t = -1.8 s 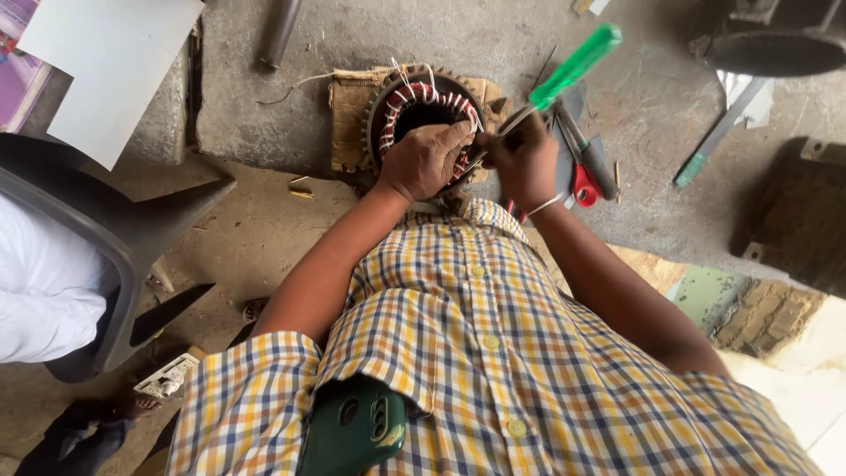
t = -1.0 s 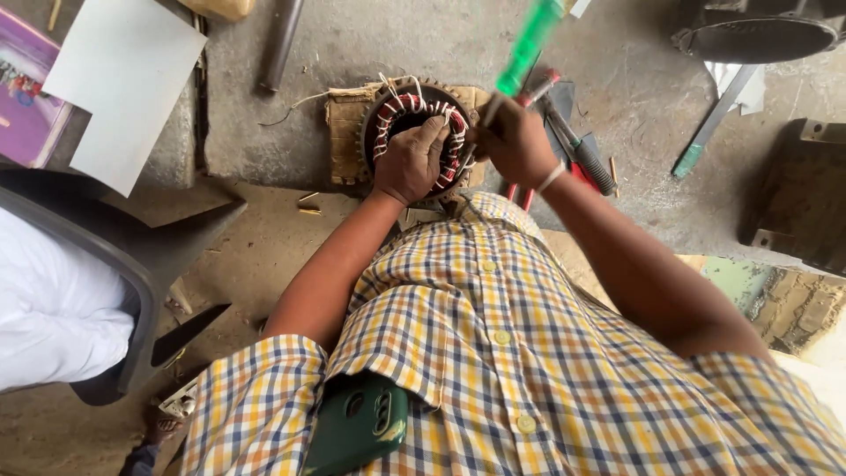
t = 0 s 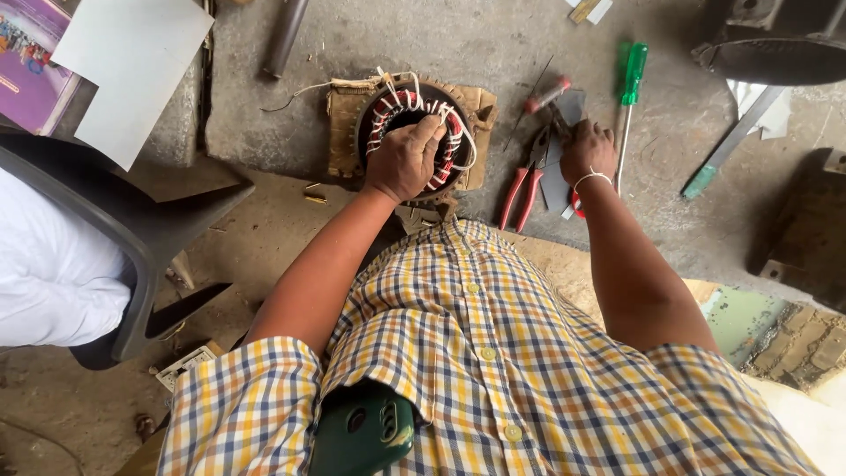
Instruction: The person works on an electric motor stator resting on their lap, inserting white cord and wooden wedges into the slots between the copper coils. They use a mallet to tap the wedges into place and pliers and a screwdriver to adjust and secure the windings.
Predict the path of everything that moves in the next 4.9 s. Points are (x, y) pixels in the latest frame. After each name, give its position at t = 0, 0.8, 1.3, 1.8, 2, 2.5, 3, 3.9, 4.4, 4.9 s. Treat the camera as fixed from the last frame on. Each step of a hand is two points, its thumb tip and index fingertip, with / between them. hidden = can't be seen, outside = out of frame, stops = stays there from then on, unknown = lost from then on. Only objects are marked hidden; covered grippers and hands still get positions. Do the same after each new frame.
red-headed mallet: (566, 132) (437, 226) (495, 217) (451, 182) (453, 170) (458, 161) (455, 171) (580, 177) (618, 174) (618, 174)
white lacing cord: (467, 139) (460, 133) (462, 136) (477, 165) (483, 162) (481, 163) (476, 164) (512, 142) (497, 166) (485, 186)
left hand: (442, 130)/(441, 125) (426, 149)/(439, 147) (431, 137)/(437, 135) (505, 199)/(512, 194) (510, 202)/(515, 194) (511, 201)/(513, 195) (509, 203)/(505, 204) (508, 153)/(505, 154) (517, 155)/(510, 155) (440, 146)/(442, 140)
right hand: (564, 137)/(575, 127) (491, 227)/(488, 187) (505, 229)/(515, 197) (494, 176)/(462, 146) (481, 165)/(451, 139) (476, 150)/(438, 138) (477, 168)/(442, 154) (580, 173)/(588, 132) (470, 169)/(462, 150) (474, 191)/(461, 167)

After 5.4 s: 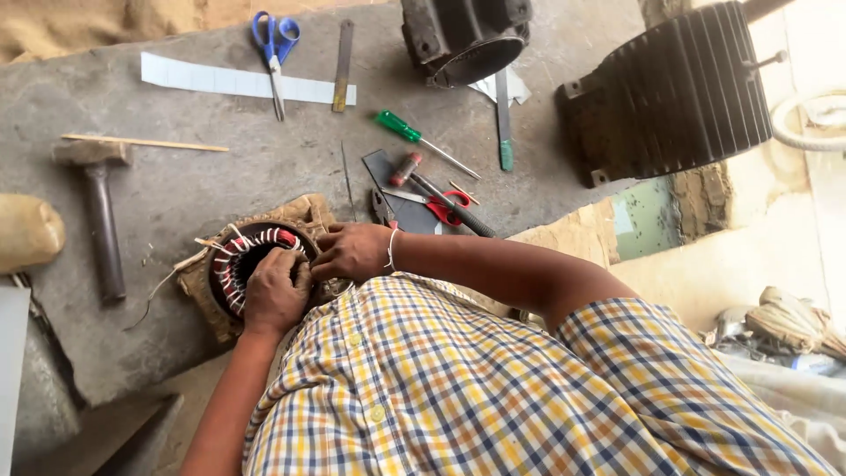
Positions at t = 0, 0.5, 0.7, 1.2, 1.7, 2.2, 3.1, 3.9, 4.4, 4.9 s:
motor stator with copper coils: (262, 268) (267, 258) (280, 250) stops
white lacing cord: (315, 284) (345, 272) (356, 267) (346, 256) (303, 231) (320, 240) (352, 258) (348, 259) (354, 257) (319, 230)
left hand: (306, 265)/(301, 259) (311, 261)/(305, 257) (330, 255)/(322, 245) (329, 232)/(323, 220) (261, 225)/(263, 224) (329, 205)/(350, 186) (325, 232)/(322, 227) (324, 237)/(314, 228) (328, 231)/(324, 223) (309, 232)/(308, 210)
right hand: (346, 286)/(318, 277) (348, 271)/(316, 272) (361, 258)/(339, 259) (355, 254)/(343, 251) (357, 255)/(339, 251) (337, 253)/(321, 250) (348, 243)/(332, 236) (350, 243)/(329, 236) (357, 248)/(338, 241) (359, 244)/(325, 244)

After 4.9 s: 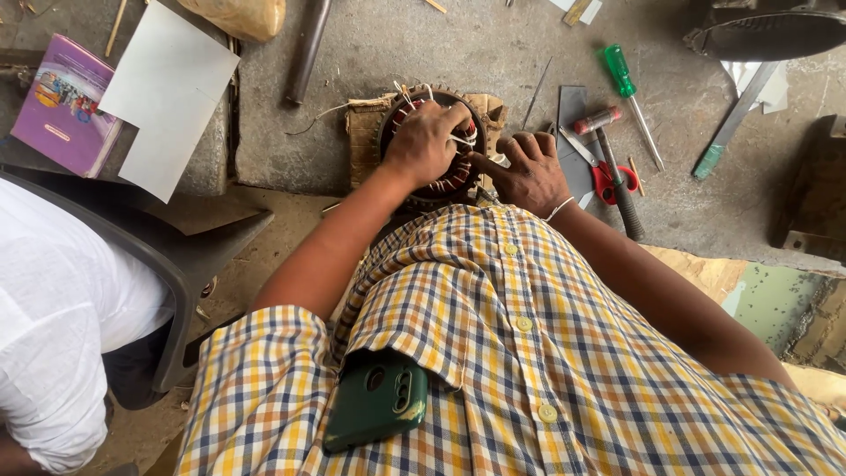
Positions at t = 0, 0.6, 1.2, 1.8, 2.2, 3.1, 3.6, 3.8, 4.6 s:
white lacing cord: (463, 141) (441, 134) (503, 192) (490, 140) (503, 126) (454, 130) (486, 122) (496, 116) (479, 120)
left hand: (452, 139)/(465, 117) (419, 109)/(407, 101) (567, 118)/(621, 92) (469, 139)/(463, 139) (471, 144)/(478, 129) (437, 116)/(435, 90) (479, 99)/(466, 70) (479, 128)/(481, 131) (445, 136)/(448, 125)
right hand: (495, 174)/(466, 158) (489, 178)/(467, 154) (486, 152)/(474, 140) (496, 156)/(475, 150) (483, 179)/(480, 155) (490, 157)/(469, 151) (488, 100)/(492, 107) (509, 95)/(510, 97) (607, 154)/(627, 143)

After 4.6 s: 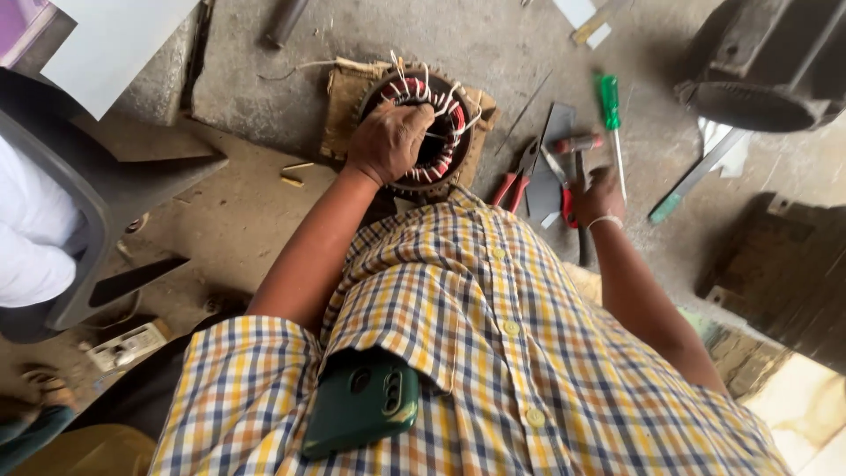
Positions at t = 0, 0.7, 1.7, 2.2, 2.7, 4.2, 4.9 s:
red-headed mallet: (582, 185) (503, 192) (468, 104) (484, 123) (476, 119) (600, 152) (602, 165)
white lacing cord: (465, 116) (473, 120) (494, 130) (491, 135) (490, 130) (474, 129) (458, 140)
left hand: (427, 124)/(433, 113) (433, 123)/(439, 113) (539, 162)/(541, 151) (536, 164)/(534, 161) (537, 171)/(524, 165) (505, 167)/(505, 153) (483, 184)/(502, 171)
right hand: (574, 178)/(594, 172) (499, 194)/(504, 164) (474, 121)/(438, 111) (492, 137)/(472, 124) (474, 125)/(444, 108) (594, 156)/(592, 117) (470, 106)/(474, 110)

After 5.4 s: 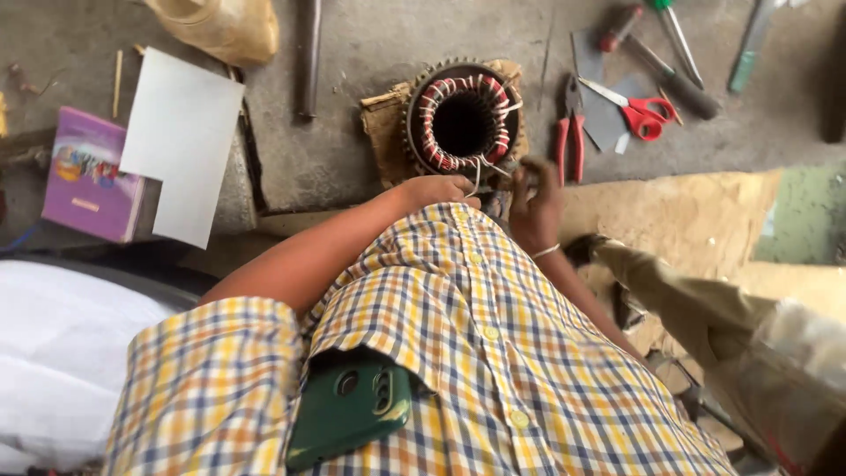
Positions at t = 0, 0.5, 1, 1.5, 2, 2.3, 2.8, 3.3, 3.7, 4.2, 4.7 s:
motor stator with copper coils: (461, 122) (459, 110) (456, 110) (454, 107) (462, 107) (463, 100) (449, 67) (448, 77) (455, 91) (460, 93) (451, 94)
white lacing cord: (481, 172) (497, 174) (483, 167) (497, 155) (489, 146) (491, 144) (489, 139) (487, 133) (485, 129) (497, 135) (484, 136)
left hand: (471, 213)/(479, 217) (462, 174)/(487, 167) (457, 159)/(470, 146) (490, 139)/(497, 136) (486, 153)/(475, 152) (484, 142)/(471, 143) (464, 122)/(457, 117) (461, 122)/(453, 112) (481, 138)/(459, 105) (482, 136)/(467, 106) (480, 135)/(459, 101)
right hand: (517, 174)/(523, 165) (484, 135)/(487, 133) (481, 135)/(498, 140) (488, 151)/(475, 143) (511, 185)/(495, 166) (522, 148)/(506, 135) (472, 87)/(461, 84) (522, 12)/(508, 17) (472, 109)/(482, 104) (551, 129)/(537, 141) (487, 120)/(481, 113)

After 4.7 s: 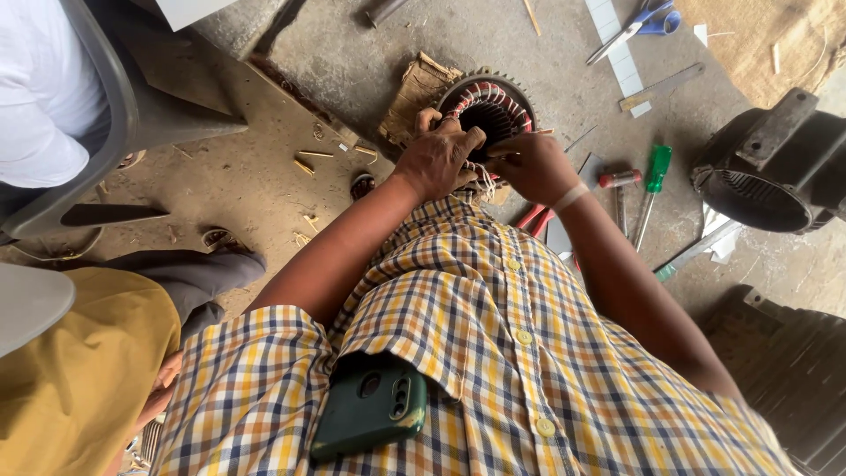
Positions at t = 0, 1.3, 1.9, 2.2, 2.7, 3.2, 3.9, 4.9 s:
motor stator with copper coils: (485, 124) (486, 121) (481, 124) (479, 118) (480, 116) (472, 111) (470, 108) (444, 110)
white lacing cord: (481, 175) (480, 160) (484, 150) (479, 139) (477, 167) (476, 165) (474, 172) (454, 167)
left hand: (478, 172)/(486, 134) (472, 163)/(473, 155) (480, 182)/(483, 162) (481, 181)/(478, 169) (460, 167)/(467, 156) (465, 142)/(472, 143) (463, 155)/(460, 148) (442, 152)/(445, 152)
right hand: (494, 164)/(493, 158) (493, 140)/(503, 143) (489, 135)/(500, 142) (502, 113)/(489, 123) (493, 161)/(482, 160) (497, 185)/(485, 185) (486, 207)/(476, 197) (461, 166)/(472, 163)

